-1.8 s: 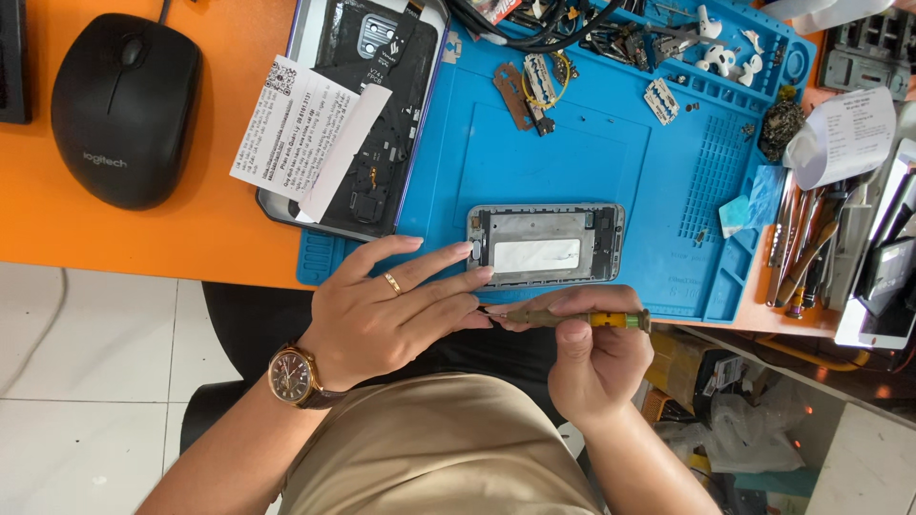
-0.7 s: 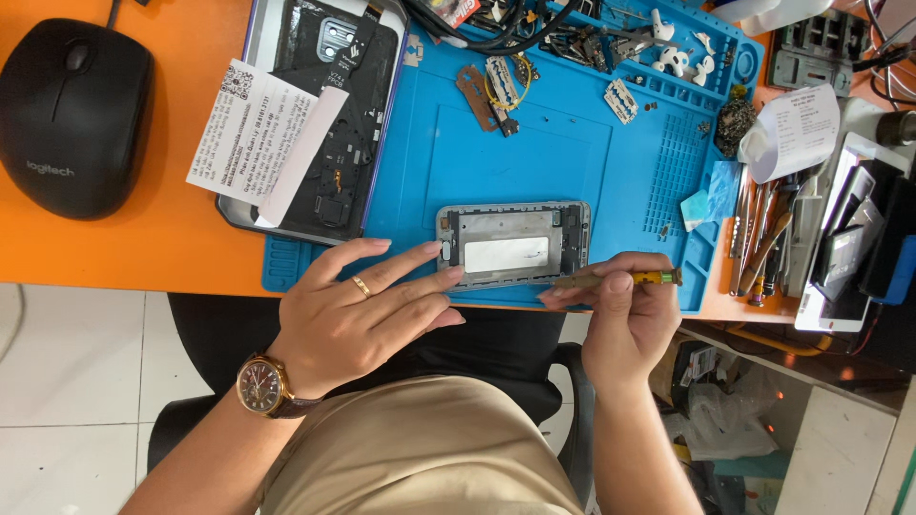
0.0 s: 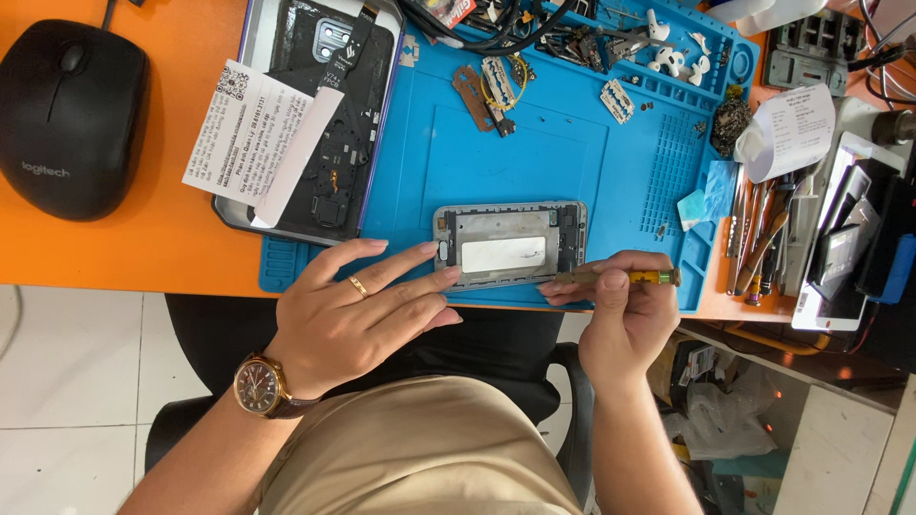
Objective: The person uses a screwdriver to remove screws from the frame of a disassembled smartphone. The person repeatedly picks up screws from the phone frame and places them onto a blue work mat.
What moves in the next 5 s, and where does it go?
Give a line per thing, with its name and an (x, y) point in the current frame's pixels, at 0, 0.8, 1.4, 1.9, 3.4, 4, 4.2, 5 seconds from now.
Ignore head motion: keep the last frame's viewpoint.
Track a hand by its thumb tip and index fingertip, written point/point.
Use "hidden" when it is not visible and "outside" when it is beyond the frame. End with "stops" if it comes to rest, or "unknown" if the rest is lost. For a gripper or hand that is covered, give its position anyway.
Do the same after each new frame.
yellow-handled precision screwdriver: (613, 278) (612, 276) hidden hidden (535, 315) (529, 321) (526, 323) (654, 248)
right hand: (619, 271)/(608, 269) (584, 299)/(563, 296) (601, 280)/(575, 291) (554, 297)/(582, 295) (535, 325)/(525, 304) (529, 330)/(524, 310) (524, 330)/(519, 307) (655, 245)/(653, 236)

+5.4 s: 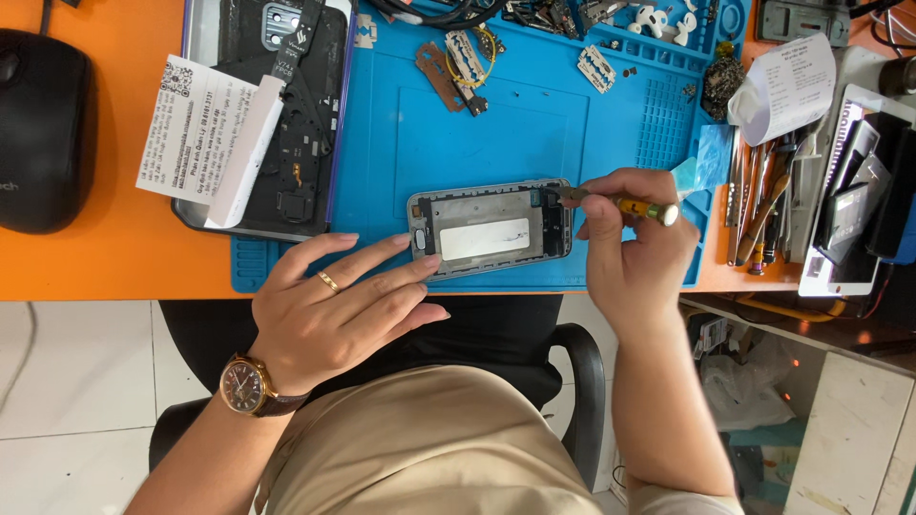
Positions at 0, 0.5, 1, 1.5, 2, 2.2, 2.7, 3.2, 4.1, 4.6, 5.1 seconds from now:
yellow-handled precision screwdriver: (613, 203) (573, 186) (596, 178) (596, 176) (609, 171) (677, 109) (633, 103) (651, 281) (608, 305) (617, 304) (642, 287)
left hand: (453, 300)/(412, 295) (447, 303)/(426, 278) (448, 307)/(413, 292) (446, 309)/(410, 293) (451, 307)/(434, 275) (454, 302)/(421, 292) (437, 331)/(419, 298) (533, 276)/(523, 250) (527, 261)/(524, 271) (530, 269)/(525, 275) (542, 288)/(540, 242)
right hand: (598, 193)/(598, 191) (580, 185)/(582, 175) (573, 180)/(629, 183) (564, 183)/(618, 192) (592, 177)/(595, 172) (644, 106)/(655, 99) (615, 97)/(612, 91) (653, 288)/(638, 265) (610, 316)/(599, 299) (620, 312)/(609, 293) (638, 288)/(626, 271)

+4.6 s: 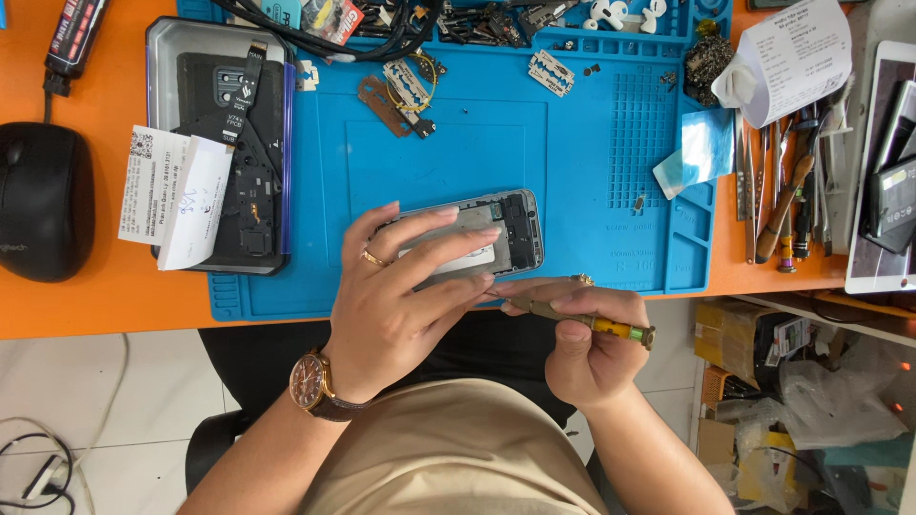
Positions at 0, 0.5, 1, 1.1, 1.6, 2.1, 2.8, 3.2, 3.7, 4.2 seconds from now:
yellow-handled precision screwdriver: (575, 318) (607, 298) (594, 268) (594, 258) (548, 241) (558, 211) (583, 197) (601, 186) (550, 123) (623, 256)
left hand: (491, 285)/(486, 291) (510, 303)/(497, 257) (512, 301)/(493, 259) (513, 301)/(496, 251) (503, 296)/(493, 245) (504, 269)/(502, 222) (499, 292)/(502, 250) (507, 288)/(503, 242) stops
right hand: (576, 327)/(570, 306) (597, 300)/(594, 281) (569, 259)/(571, 260) (573, 267)/(571, 231) (557, 244)/(565, 226) (553, 223)/(559, 202) (566, 258)/(568, 252) (573, 182)/(586, 179) (530, 122)/(539, 115) (623, 244)/(618, 251)

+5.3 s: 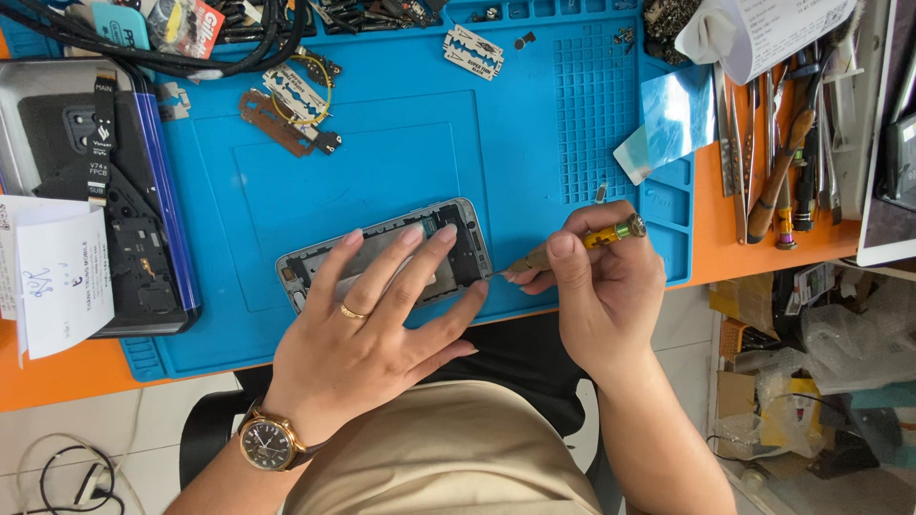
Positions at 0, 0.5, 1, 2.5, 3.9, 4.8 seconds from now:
yellow-handled precision screwdriver: (575, 248) (552, 314) (501, 291) (549, 379) (480, 345) (452, 350)
left hand: (484, 343)/(485, 284) (485, 347)/(471, 291) (379, 322)/(366, 292) (397, 321)/(392, 270) (388, 320)/(357, 281) (352, 310)/(355, 310)
right hand: (560, 237)/(563, 241) (517, 315)/(520, 310) (604, 283)/(536, 290) (523, 385)/(526, 359) (476, 354)/(483, 341) (452, 363)/(458, 342)

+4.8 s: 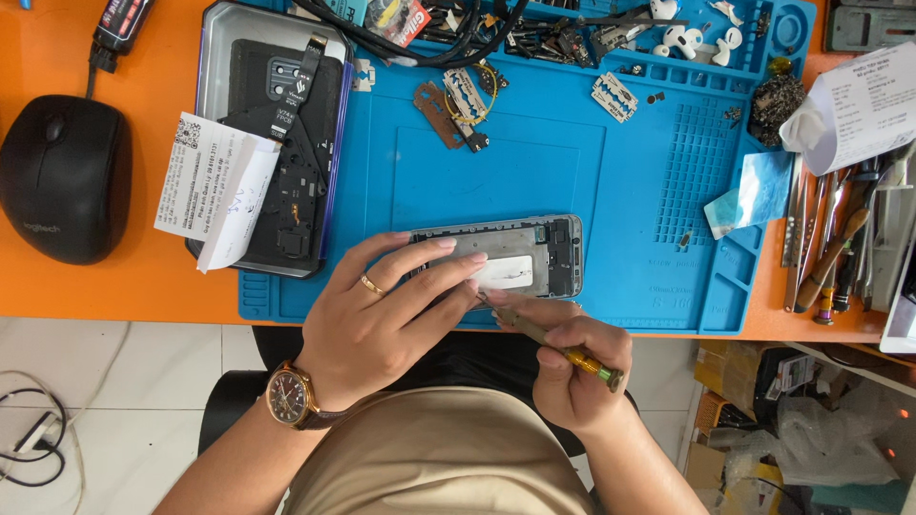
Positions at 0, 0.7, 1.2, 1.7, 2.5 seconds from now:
yellow-handled precision screwdriver: (555, 343) (650, 341) (632, 342) (637, 338) (582, 314)
left hand: (470, 289)/(469, 290) (508, 318)/(487, 269) (506, 314)/(484, 270) (506, 316)/(486, 270) (504, 309)/(482, 262)
right hand: (557, 354)/(560, 337) (641, 341)/(651, 330) (621, 344)/(627, 327) (629, 339)/(632, 326) (630, 325)/(590, 335)

